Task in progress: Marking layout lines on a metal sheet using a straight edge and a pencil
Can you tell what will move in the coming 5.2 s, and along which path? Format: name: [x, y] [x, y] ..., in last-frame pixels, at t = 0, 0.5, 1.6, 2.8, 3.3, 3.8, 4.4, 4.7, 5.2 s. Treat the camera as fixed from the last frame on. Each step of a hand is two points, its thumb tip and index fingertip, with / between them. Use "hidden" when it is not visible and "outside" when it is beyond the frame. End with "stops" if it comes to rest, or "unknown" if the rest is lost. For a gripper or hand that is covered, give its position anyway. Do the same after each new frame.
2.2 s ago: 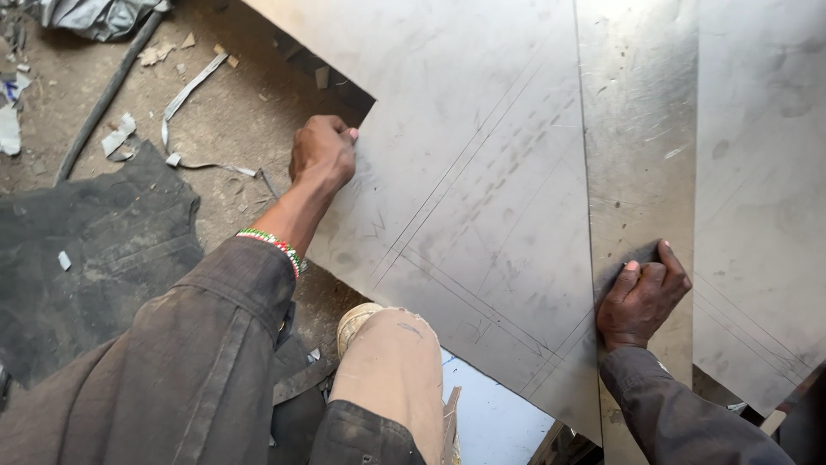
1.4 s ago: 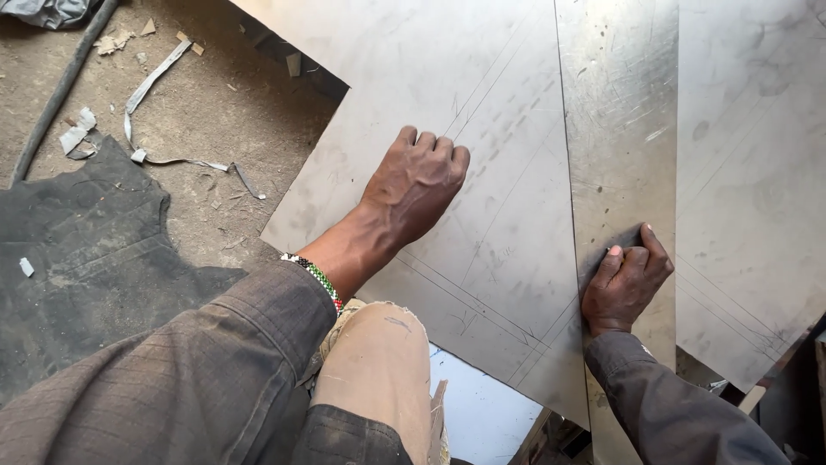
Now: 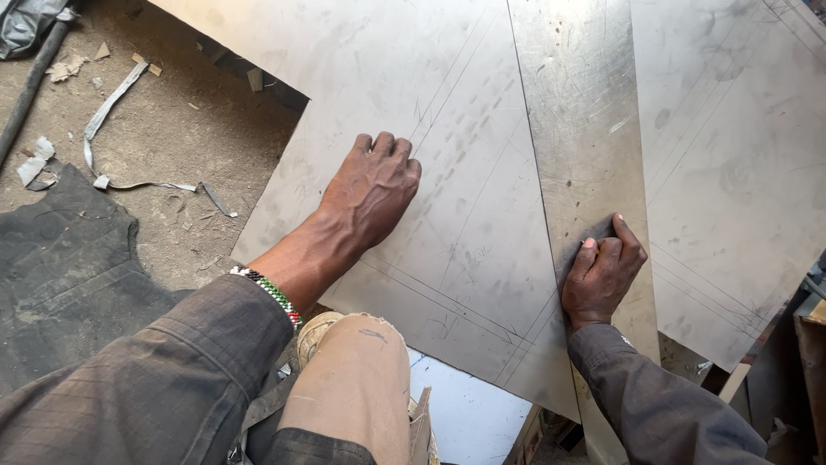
left hand: [390, 182]/[395, 179] [390, 180]/[405, 163] [368, 145]/[375, 131] [323, 150]/[280, 112] [321, 149]/[280, 112] [319, 153]/[281, 111] [329, 148]/[293, 121] [332, 133]/[301, 130] [337, 132]/[301, 125]

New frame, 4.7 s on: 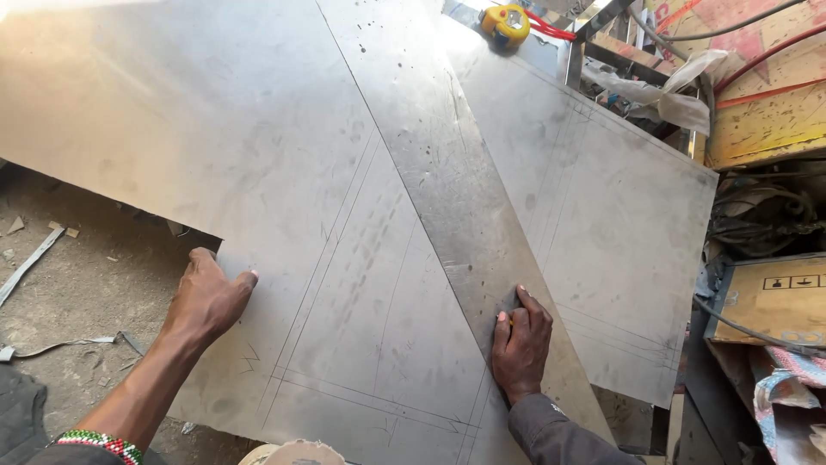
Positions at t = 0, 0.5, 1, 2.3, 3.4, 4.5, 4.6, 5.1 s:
short yellow pencil: [510, 323] [511, 324] hidden [475, 233] [472, 230] [463, 223] [464, 226] [452, 254]
left hand: [245, 273]/[218, 273] [249, 272]/[217, 269] [247, 288]/[212, 264] [276, 130]/[282, 91] [297, 141]/[313, 112] [356, 114]/[300, 6] [356, 107]/[304, 0] [315, 114]/[283, 30]
right hand: [504, 317]/[506, 323] [505, 317]/[506, 322] [512, 249]/[493, 266] [461, 222]/[479, 235] [463, 220]/[481, 236] [453, 212]/[470, 227] [456, 213]/[474, 230] [448, 240]/[458, 260]

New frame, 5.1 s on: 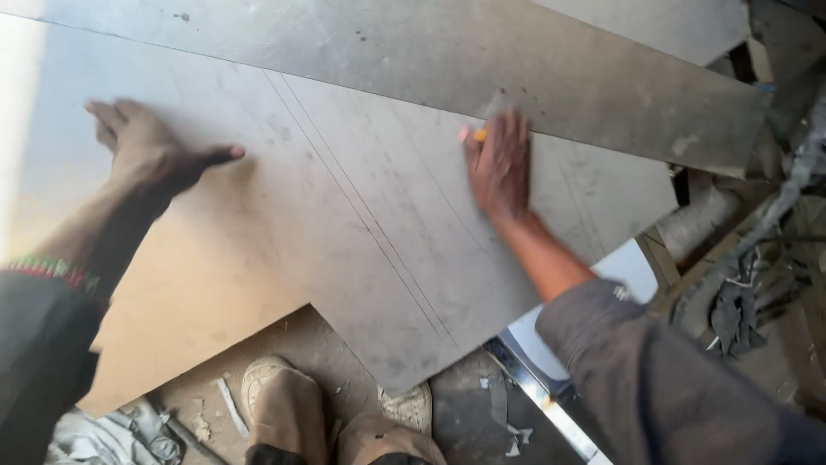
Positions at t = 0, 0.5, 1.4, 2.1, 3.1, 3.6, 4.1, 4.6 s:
long metal straight edge strip: [394, 45] [394, 45] [499, 53] [465, 84] [55, 203] outside outside outside
short yellow pencil: [480, 134] [581, 155] [707, 180] [724, 294] hidden hidden hidden hidden
left hand: [246, 149]/[116, 109] [316, 193]/[278, 167] [456, 156]/[426, 157] [440, 94]/[423, 119] outside outside unknown
right hand: [467, 128]/[488, 131] [617, 288]/[603, 279] [718, 163]/[722, 152] [764, 250]/[768, 255] [594, 412]/[557, 411] outside outside outside

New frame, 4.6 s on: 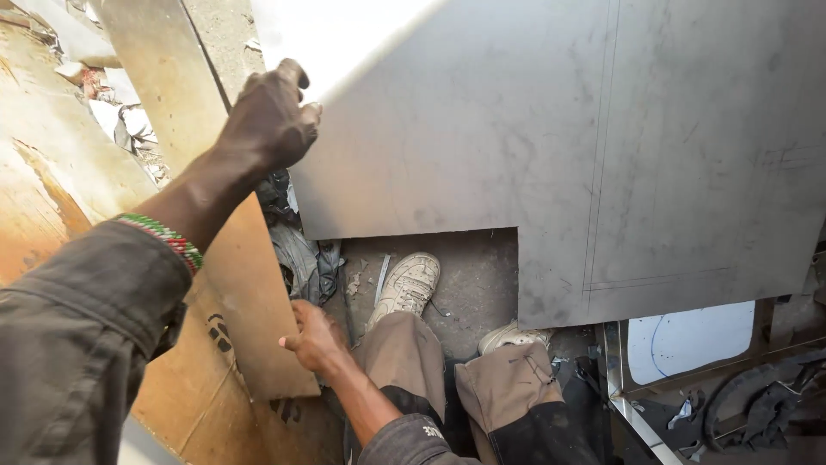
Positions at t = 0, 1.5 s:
left hand: [314, 108]/[306, 87] [612, 213]/[597, 197]
right hand: [284, 342]/[290, 307] [623, 345]/[597, 340]

